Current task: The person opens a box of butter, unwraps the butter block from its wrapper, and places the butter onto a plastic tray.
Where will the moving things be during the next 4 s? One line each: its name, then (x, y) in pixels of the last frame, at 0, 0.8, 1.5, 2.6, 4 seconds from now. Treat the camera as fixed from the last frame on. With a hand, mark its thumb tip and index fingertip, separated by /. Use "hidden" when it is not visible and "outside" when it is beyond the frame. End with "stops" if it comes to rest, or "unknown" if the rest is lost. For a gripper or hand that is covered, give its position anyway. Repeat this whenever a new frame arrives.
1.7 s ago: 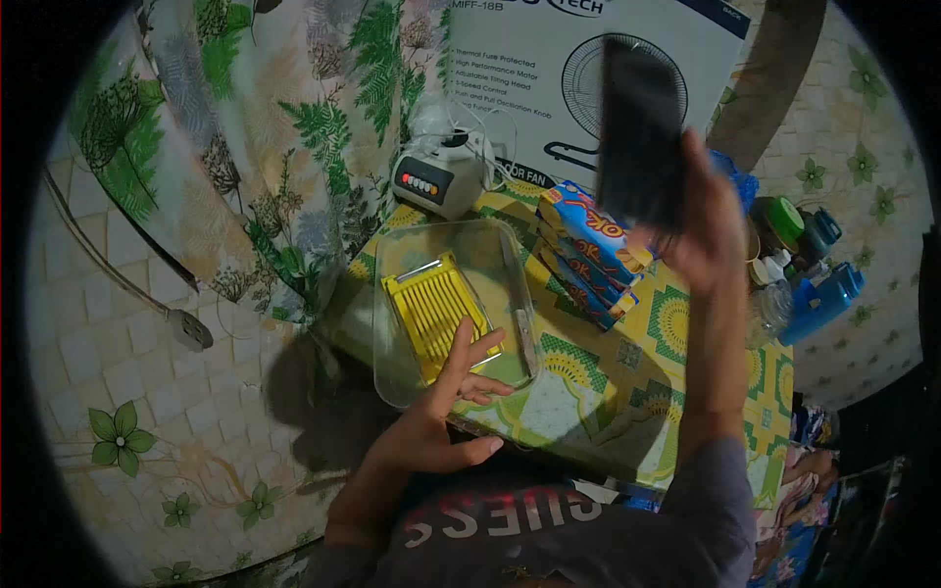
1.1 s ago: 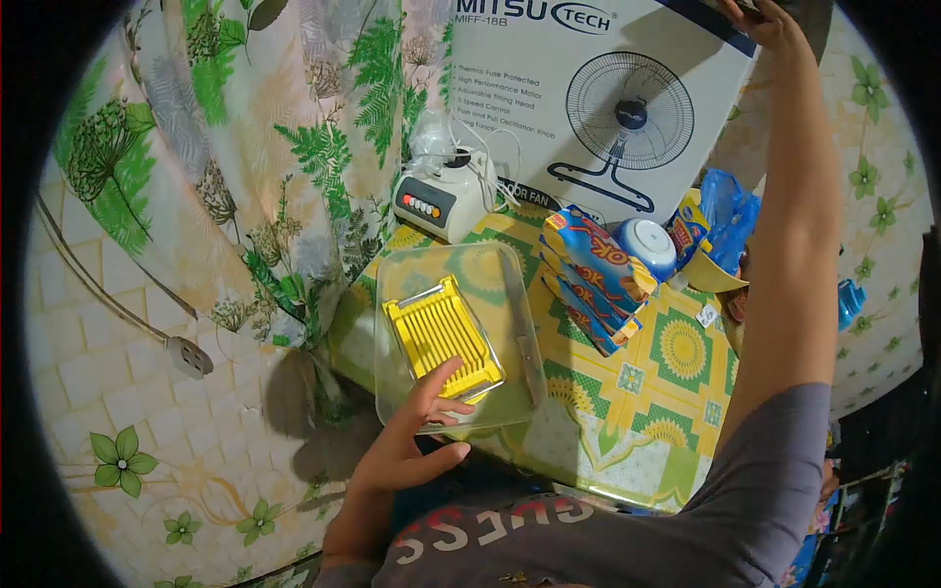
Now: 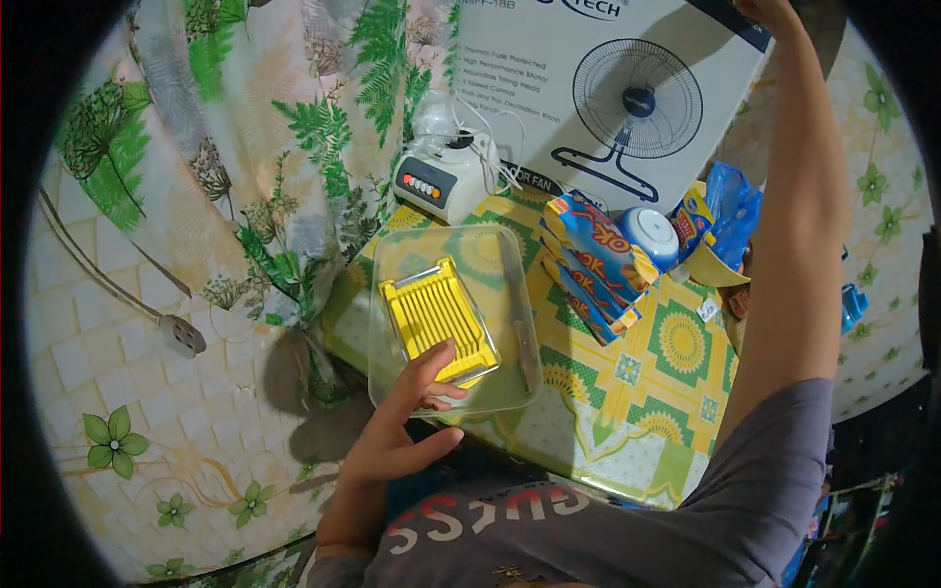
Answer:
clear plastic tray: (454, 319) (454, 326) (454, 330) (457, 354) (457, 354)
yellow wire slicer: (440, 323) (439, 333) (441, 322) (444, 351) (444, 351)
blue cardboard butter box: (600, 245) (600, 245) (588, 239) (590, 372) (598, 390)
kitchen knife with wooden handle: (522, 323) (522, 323) (522, 323) (515, 307) (509, 415)
left hand: (458, 439)/(443, 351) (428, 366)/(404, 310) (426, 354)/(416, 308) (526, 354)/(514, 338) (452, 465)/(450, 440)
right hand: outside (488, 320)/(486, 288) (582, 265)/(613, 214) (602, 396)/(628, 334) (611, 378)/(588, 365)

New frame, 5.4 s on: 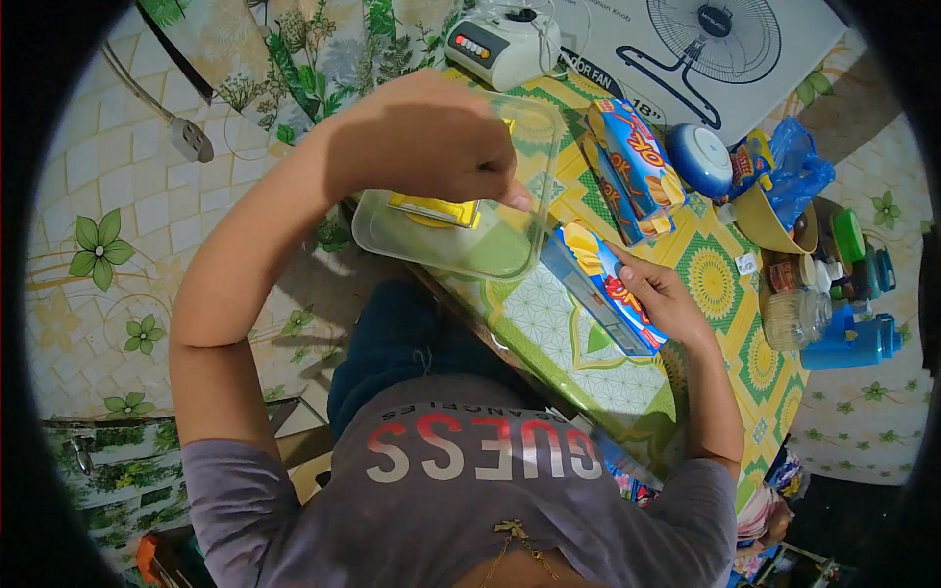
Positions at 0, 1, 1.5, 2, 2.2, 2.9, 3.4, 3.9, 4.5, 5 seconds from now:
blue cardboard butter box: (604, 288) (604, 286) (603, 288) (597, 287) (586, 279) (584, 277) (589, 292) (608, 294) (597, 289) (606, 290)
kitchen knife with wooden handle: (547, 218) (561, 229) (564, 247) (474, 145) (489, 142) (520, 228) (532, 228) (531, 235) (535, 235) (472, 259)
left hand: (519, 201)/(479, 179) (545, 197)/(509, 178) (558, 237)/(528, 213) (432, 133)/(411, 137) (432, 212)/(440, 182) (544, 297)/(549, 237) (549, 316)/(551, 261) (554, 315)/(551, 254) (557, 319)/(558, 254) (516, 295)/(513, 232)
right hand: (620, 272)/(604, 252) (618, 273)/(606, 256) (620, 271)/(605, 249) (627, 307)/(615, 256) (625, 310)/(607, 262) (612, 307)/(598, 242) (628, 311)/(615, 249) (641, 284)/(623, 248) (596, 317)/(611, 255) (607, 324)/(610, 261)

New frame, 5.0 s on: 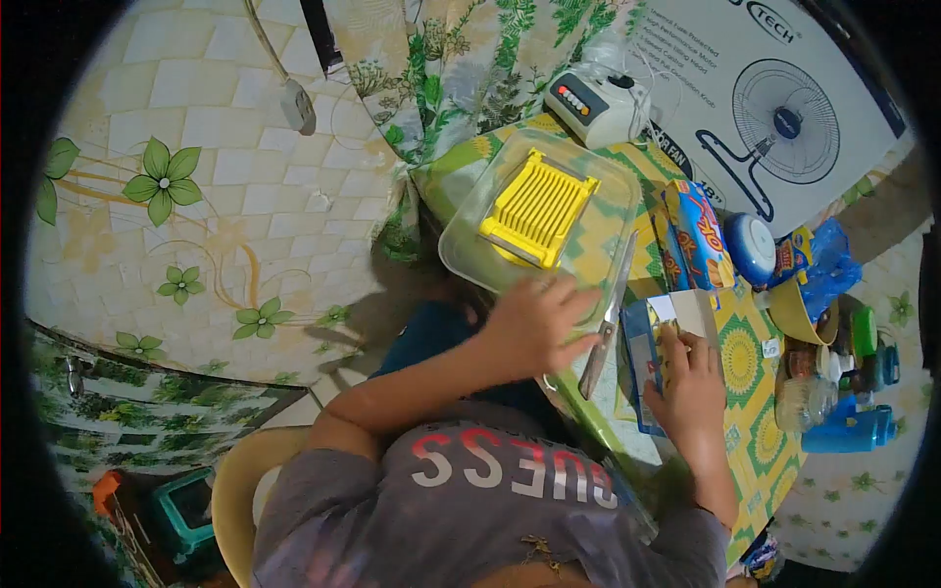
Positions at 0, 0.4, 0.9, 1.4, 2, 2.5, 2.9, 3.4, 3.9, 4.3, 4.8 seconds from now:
clear plastic tray: (543, 223) (543, 226) (532, 217) stops
blue cardboard butter box: (662, 353) (659, 354) (659, 354) (659, 355) (663, 361) (661, 364) (663, 340) (670, 316) (662, 313) stops
butter block in patterned wrapper: (666, 345) (661, 344) (665, 336) (658, 333) (658, 344) (660, 341) (669, 306) (695, 229) (557, 227) (557, 235) (560, 237)
left hand: (589, 343)/(600, 288) (495, 301)/(476, 259) (498, 296)/(468, 280) (498, 303)/(466, 285) (634, 352)/(657, 316) (657, 318)/(647, 301) (656, 273)/(635, 272) (625, 249)/(629, 243) (541, 259)/(541, 203) (543, 267)/(538, 218) (590, 401)/(610, 369)
right hand: (655, 382)/(671, 329) (652, 366)/(678, 319) (663, 356)/(683, 323) (668, 360)/(681, 324) (654, 366)/(677, 320) (652, 363)/(675, 325) (662, 338)/(688, 306) (690, 251)/(720, 230) (558, 259)/(583, 219) (579, 232)/(586, 203) (601, 206)/(607, 209)

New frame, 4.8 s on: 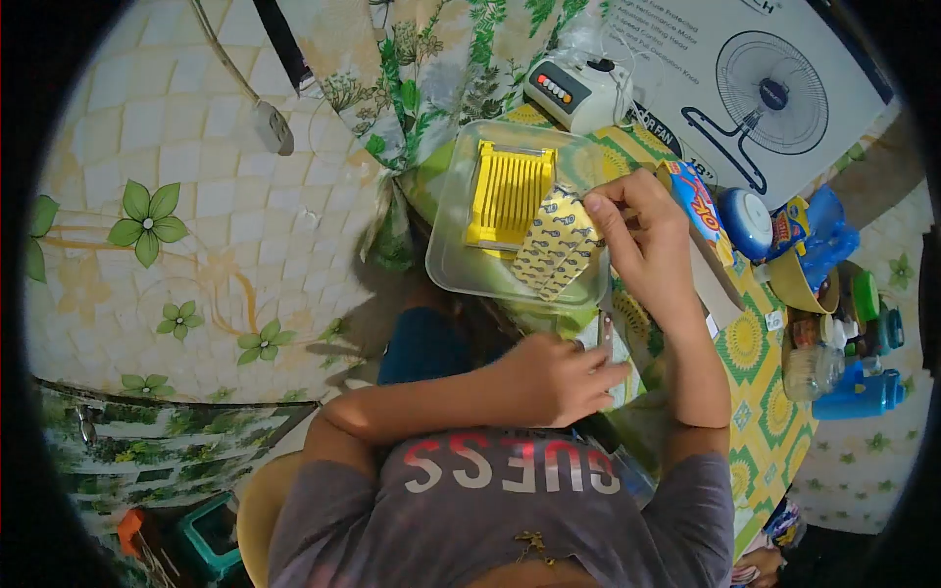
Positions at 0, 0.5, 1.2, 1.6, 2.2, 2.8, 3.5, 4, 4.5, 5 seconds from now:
kitchen knife with wooden handle: (606, 319) (604, 298) (520, 350) (436, 241) (567, 243) (555, 233) (580, 230) (570, 228) (575, 207) (563, 219)
butter block in patterned wrapper: (557, 245) (595, 249) (601, 235) (590, 231) (590, 243) (582, 240) (586, 228) (575, 229) (563, 226) (556, 230)
left hand: (600, 396)/(617, 363) (581, 371)/(595, 348) (447, 383)/(462, 344) (393, 330)/(413, 300) (527, 333)/(524, 254) (518, 313)/(513, 240) (551, 350)/(547, 259) (548, 355)/(545, 259) (551, 323)/(545, 231) (546, 353)/(536, 258)
right hand: (594, 202)/(601, 204) (630, 204)/(646, 212) (631, 165)/(637, 203) (619, 176)/(628, 216) (609, 187)/(616, 231) (611, 181)/(618, 225) (608, 178)/(605, 220) (595, 191)/(599, 226) (596, 186)/(599, 224) (590, 179)/(594, 222)

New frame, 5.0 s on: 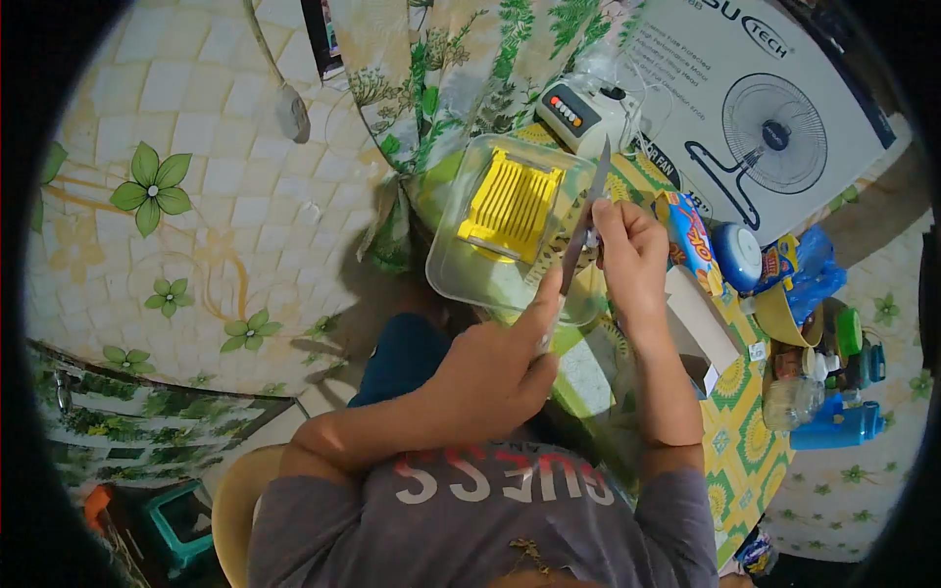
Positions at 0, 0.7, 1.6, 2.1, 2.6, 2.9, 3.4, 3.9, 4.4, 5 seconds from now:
kitchen knife with wooden handle: (579, 235) (574, 243) (571, 222) (494, 162) (559, 167) (562, 166) (604, 198) (609, 224) stops
butter block in patterned wrapper: (562, 247) (549, 250) (548, 243) (568, 238) (580, 242) (587, 246) (582, 247) (559, 241) (509, 246) (443, 221)
patterned plastic wrapper strip: hidden hidden hidden (624, 215) (632, 216) (645, 222) (639, 223) (604, 228) (581, 256) (578, 265)
left hand: (545, 363)/(543, 271) (543, 369)/(538, 269) (540, 319)/(542, 234) (463, 240)/(467, 172) (514, 202)/(524, 185) (527, 186)/(537, 169) (536, 244)/(549, 215) (562, 300)/(554, 204) (526, 281)/(505, 211) (398, 210)/(427, 176)
right hand: (599, 202)/(598, 242) (587, 214)/(594, 252) (572, 221)/(578, 261) (630, 192)/(622, 222) (626, 204)/(620, 234) (633, 211)/(632, 238) (635, 202)/(627, 228) (605, 219)/(605, 245) (612, 258)/(622, 271) (614, 244)/(635, 214)

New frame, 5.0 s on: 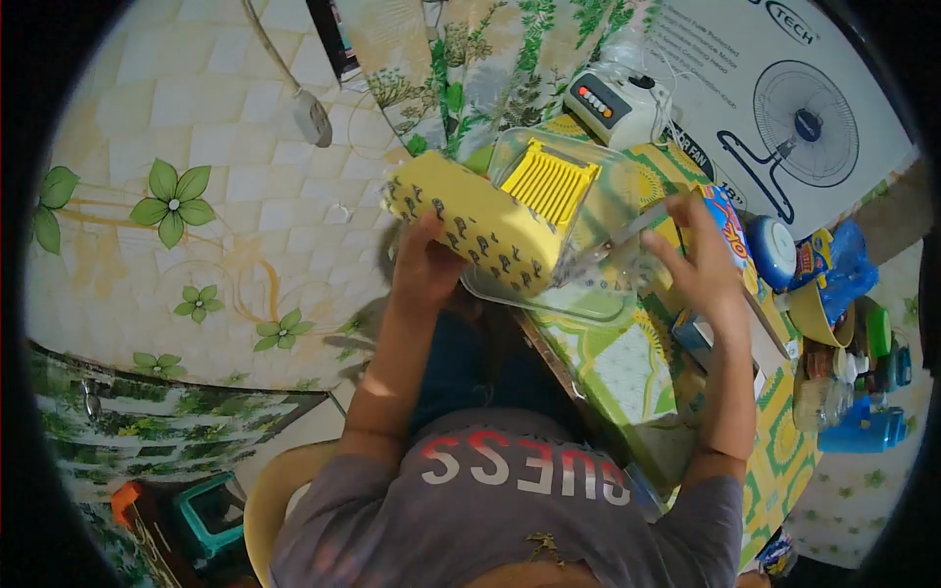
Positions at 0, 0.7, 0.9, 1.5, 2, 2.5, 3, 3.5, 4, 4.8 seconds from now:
butter block in patterned wrapper: (475, 223) (569, 230) (574, 227) (574, 219) (571, 221) (558, 225) (547, 232) (547, 233) (546, 227) (556, 239)
patterned plastic wrapper strip: (615, 269) (573, 314) stops
left hand: (427, 215)/(456, 176) (542, 189)/(555, 183) (528, 164)/(537, 154) (544, 181)/(535, 173) (546, 136)/(539, 144) (534, 158)/(534, 156) (515, 181)/(509, 181) (506, 175)/(512, 177) (513, 169)/(506, 167) (531, 186)/(528, 181)
right hand: (650, 244)/(671, 212) (622, 201)/(556, 217) (618, 201)/(562, 213) (604, 203)/(579, 211) (597, 212)/(575, 198) (574, 233)/(565, 207) (559, 244)/(558, 212) (561, 240)/(558, 212) (560, 244)/(559, 211) (591, 203)/(584, 190)

